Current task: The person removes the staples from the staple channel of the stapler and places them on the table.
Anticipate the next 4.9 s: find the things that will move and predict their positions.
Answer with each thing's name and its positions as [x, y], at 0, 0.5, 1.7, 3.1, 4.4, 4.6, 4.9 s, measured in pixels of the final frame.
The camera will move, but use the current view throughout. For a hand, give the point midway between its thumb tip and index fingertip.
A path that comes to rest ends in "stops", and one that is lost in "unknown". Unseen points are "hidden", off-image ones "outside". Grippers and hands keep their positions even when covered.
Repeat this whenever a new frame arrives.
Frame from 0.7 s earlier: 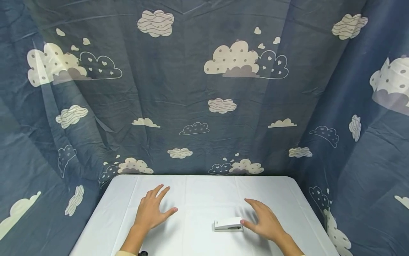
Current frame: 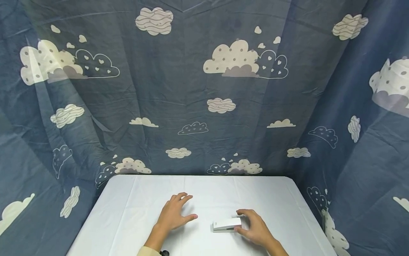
left hand: [201, 204] [218, 212] [243, 222] [240, 218] [225, 213] [223, 212] [220, 212]

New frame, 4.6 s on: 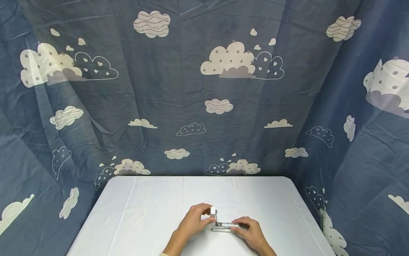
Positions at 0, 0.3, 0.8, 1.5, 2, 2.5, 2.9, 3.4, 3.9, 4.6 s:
left hand: [221, 212] [218, 212] [213, 213] [208, 216] [205, 219] [205, 219] [213, 211] [227, 220] [228, 223] [228, 225]

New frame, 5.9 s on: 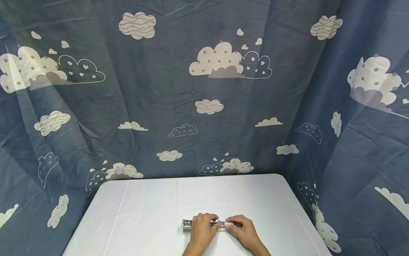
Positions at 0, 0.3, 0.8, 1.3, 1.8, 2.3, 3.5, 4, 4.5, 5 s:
white stapler: [220, 228] [221, 228] [221, 228] [220, 228] [218, 228] [215, 227] [212, 226] stops
silver strip of staples: [221, 223] [222, 224] [221, 224] [220, 224] [217, 222] [212, 219] [193, 211] [183, 211] [174, 212] [171, 217]
left hand: [225, 220] [225, 222] [225, 223] [223, 223] [221, 221] [216, 218] [197, 211] [187, 210] [179, 211] [175, 215]

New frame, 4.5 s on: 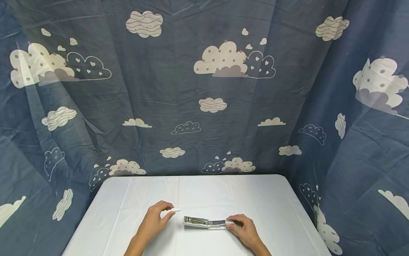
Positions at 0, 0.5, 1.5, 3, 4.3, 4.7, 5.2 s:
silver strip of staples: [176, 209] [173, 214] [173, 220] [172, 223] stops
left hand: [181, 208] [177, 213] [177, 219] [177, 222] [181, 208] [190, 204] [206, 206]

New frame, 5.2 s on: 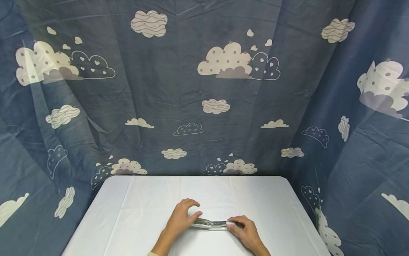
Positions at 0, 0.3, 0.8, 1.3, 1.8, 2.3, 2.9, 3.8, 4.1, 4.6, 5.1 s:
white stapler: [214, 225] [214, 225] [220, 226] [222, 227] [223, 227] [219, 225] [195, 223] stops
left hand: [207, 208] [215, 211] [224, 217] [226, 223] [227, 225] [230, 226] [233, 225] [233, 222] stops

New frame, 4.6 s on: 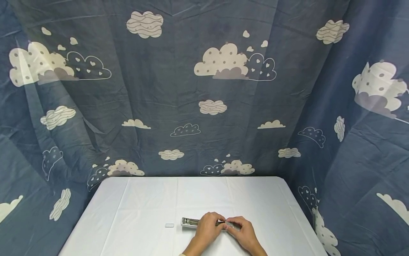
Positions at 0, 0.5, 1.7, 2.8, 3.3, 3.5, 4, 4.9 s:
white stapler: [191, 223] [191, 224] [213, 226] stops
silver strip of staples: [228, 224] [227, 224] [212, 214] [184, 207] [172, 207] [168, 209] [161, 215] [158, 223]
left hand: [232, 221] [231, 221] [215, 212] [187, 204] [175, 205] [172, 207] [164, 213] [162, 220]

